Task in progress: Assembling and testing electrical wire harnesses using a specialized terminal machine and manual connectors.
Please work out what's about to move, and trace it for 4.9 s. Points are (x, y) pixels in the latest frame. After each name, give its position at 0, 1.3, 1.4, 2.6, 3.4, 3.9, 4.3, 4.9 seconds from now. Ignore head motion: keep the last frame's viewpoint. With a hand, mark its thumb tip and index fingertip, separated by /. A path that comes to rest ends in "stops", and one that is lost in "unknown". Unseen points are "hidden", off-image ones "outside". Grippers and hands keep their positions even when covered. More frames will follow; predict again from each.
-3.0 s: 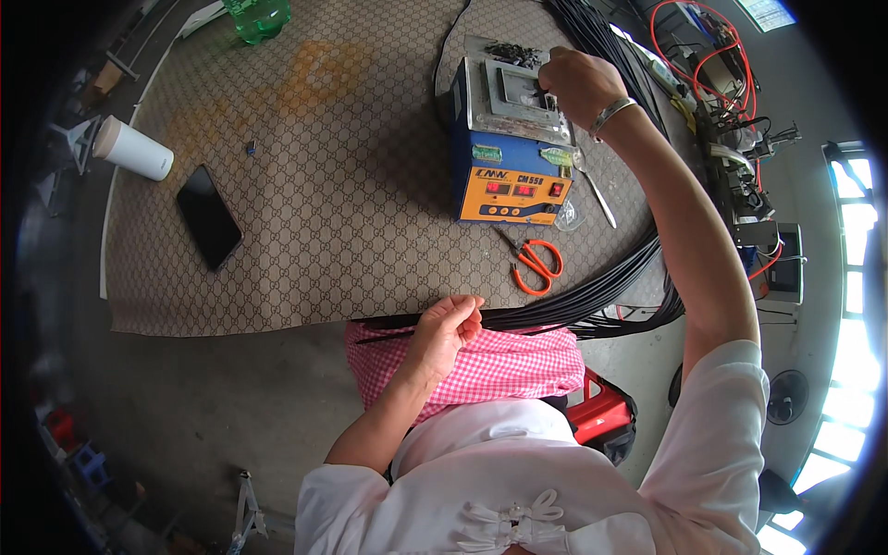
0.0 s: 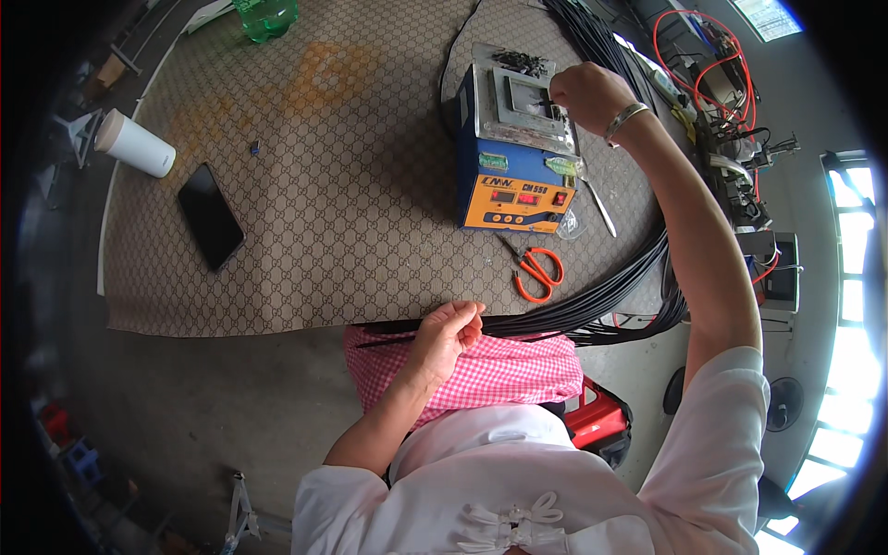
black cable: (549, 103) (555, 101) (555, 101) (595, 153) (561, 299) (575, 323) (571, 331) (553, 302)
left hand: (471, 306)/(482, 308) (471, 305)/(482, 308) (471, 305)/(482, 308) (478, 309)/(488, 310) (530, 282)/(551, 293) (558, 318)/(572, 322) (557, 324)/(569, 328) (524, 293)/(540, 301)
right hand: (563, 91)/(565, 96) (571, 109)/(569, 102) (571, 109)/(569, 102) (604, 164)/(606, 151) (567, 310)/(573, 295) (579, 334)/(584, 322) (579, 340)/(579, 329) (560, 315)/(566, 304)

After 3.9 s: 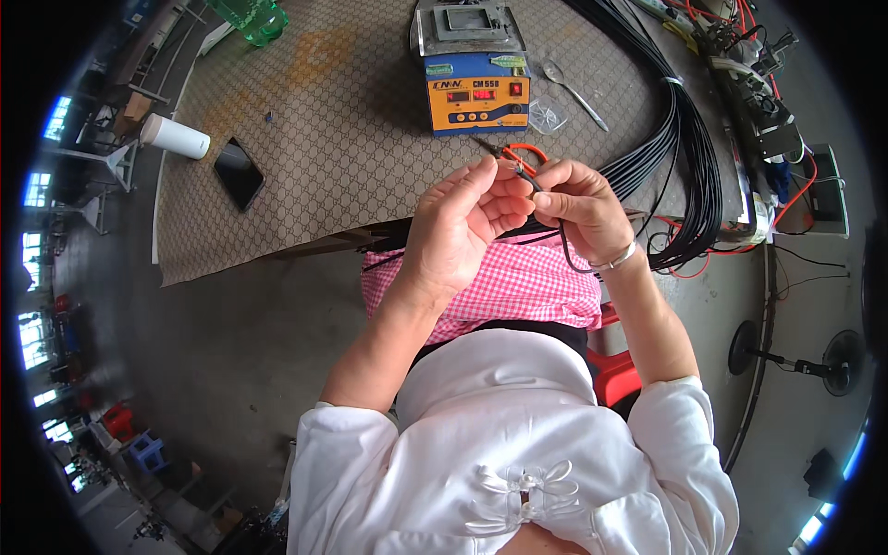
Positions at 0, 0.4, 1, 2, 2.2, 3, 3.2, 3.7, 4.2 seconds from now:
black cable: (534, 185) (532, 193) (511, 171) (490, 154) (498, 127) (493, 22) (491, 25) (486, 47) (469, 158)
left hand: (483, 159)/(510, 168) (491, 170)/(511, 176) (461, 153)/(482, 161) (447, 145)/(462, 145) (443, 143)/(463, 142) (448, 184)/(457, 182) unknown
right hand: (541, 196)/(544, 183) (544, 202)/(542, 191) (522, 183)/(526, 171) (503, 163)/(505, 151) (510, 135)/(508, 122) (509, 7)/(502, 11) (507, 8)/(499, 13) (498, 54)/(499, 49) (480, 160)/(481, 160)

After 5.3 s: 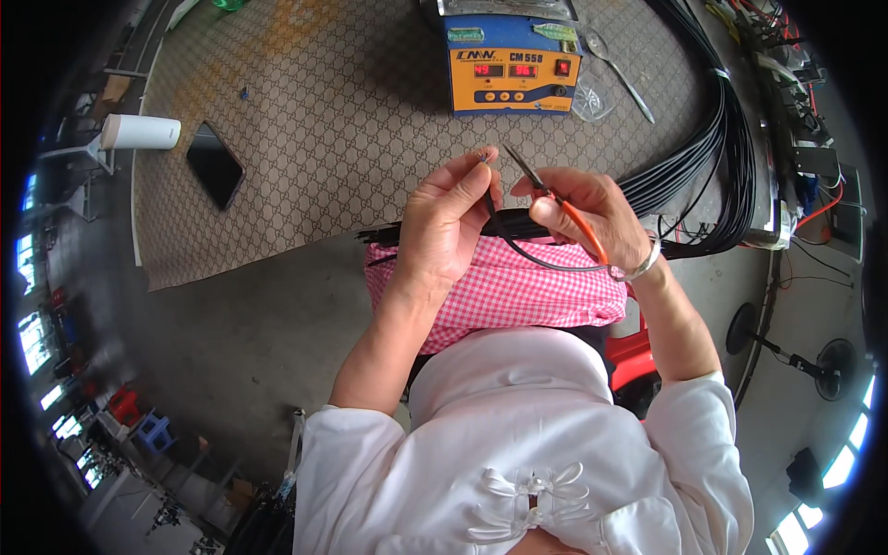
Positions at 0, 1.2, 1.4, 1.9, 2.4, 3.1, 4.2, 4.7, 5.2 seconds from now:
black cable: (494, 215) (493, 217) (495, 217) (501, 218) (505, 206) (549, 219) (560, 240) (557, 234) (550, 226)
orange-handled scissors: (558, 203) (541, 212) (544, 213) (546, 158) (556, 158) stops
left hand: (480, 166)/(493, 151) (480, 172)/(489, 158) (483, 171)/(491, 159) (483, 178)/(489, 164) (496, 177)/(495, 165) (521, 193)/(538, 187) (532, 203)/(549, 213) (525, 194)/(543, 209) (517, 201)/(525, 208)
right hand: (534, 205)/(527, 203) (508, 213)/(518, 213) (508, 213)/(523, 213) (554, 166)/(547, 140) (507, 218)/(505, 205) (547, 242)/(553, 239) (566, 258)/(569, 260) (562, 252)/(569, 252) (550, 243)/(566, 242)

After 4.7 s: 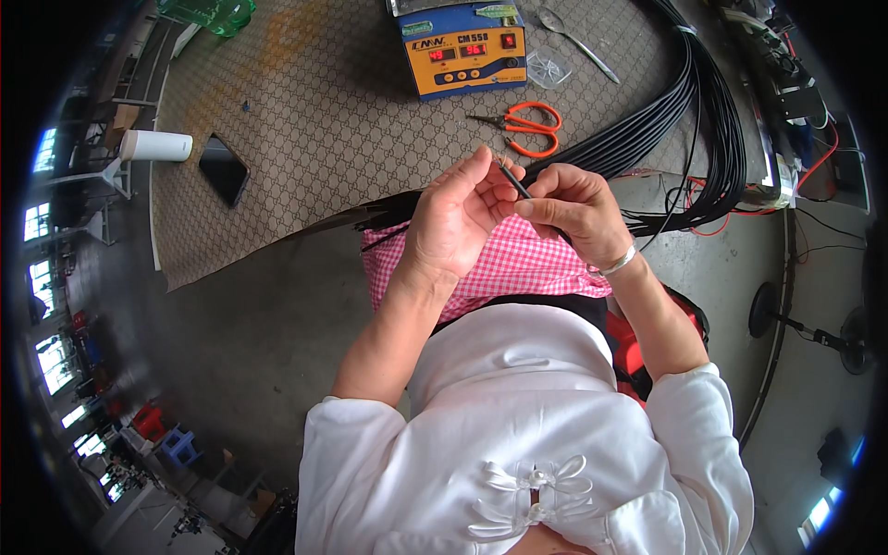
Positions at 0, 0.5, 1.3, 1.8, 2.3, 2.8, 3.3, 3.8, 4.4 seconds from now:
black cable: (516, 185) (513, 182) (507, 155) (503, 46) outside outside outside (681, 283) hidden
left hand: (477, 149)/(498, 162) (474, 159)/(483, 165) (461, 138)/(474, 147) (445, 137)/(452, 136) (452, 170)/(456, 170) (452, 169)/(458, 171) (453, 174)/(458, 174) (495, 200)/(497, 199) (549, 208)/(542, 185)
right hand: (526, 203)/(535, 204) (520, 201)/(535, 198) (526, 163)/(525, 163) (529, 56)/(525, 51) outside outside (540, 3)/(541, 4) (683, 251)/(682, 246) (700, 105)/(694, 115)

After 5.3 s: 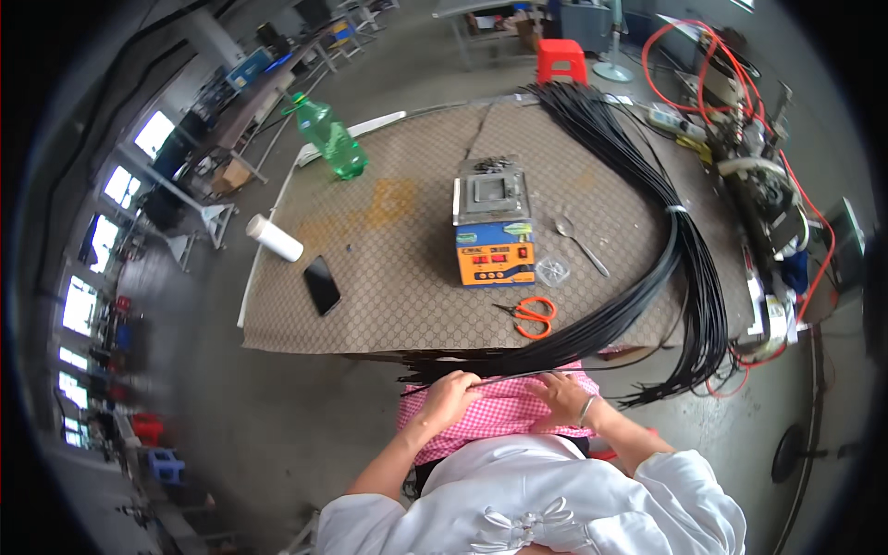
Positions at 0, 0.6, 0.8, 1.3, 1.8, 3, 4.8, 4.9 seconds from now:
black cable: (486, 380) (499, 393) (494, 382) (473, 367) (489, 359) (497, 361) stops
left hand: (478, 396)/(476, 389) (480, 419)/(478, 413) (489, 393)/(485, 387) (452, 357)/(464, 363) (474, 349)/(472, 349) (483, 353)/(484, 351) stops
right hand: (537, 423)/(529, 393) (542, 409)/(541, 399) (509, 382)/(509, 371) (492, 382)/(494, 372) (505, 370)/(507, 363) (506, 374)/(508, 369) stops

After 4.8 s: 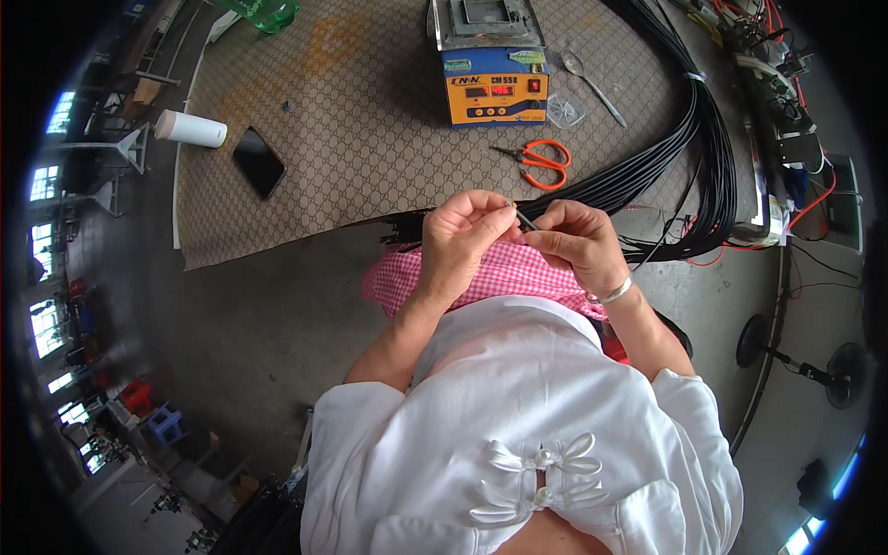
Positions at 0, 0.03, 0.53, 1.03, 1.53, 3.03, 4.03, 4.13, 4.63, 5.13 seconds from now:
left hand: (505, 210)/(509, 205) (504, 210)/(508, 204) (512, 206)/(512, 200) (490, 188)/(510, 206) (488, 194)/(506, 209) (496, 200)/(505, 197) (493, 194)/(512, 203) stops

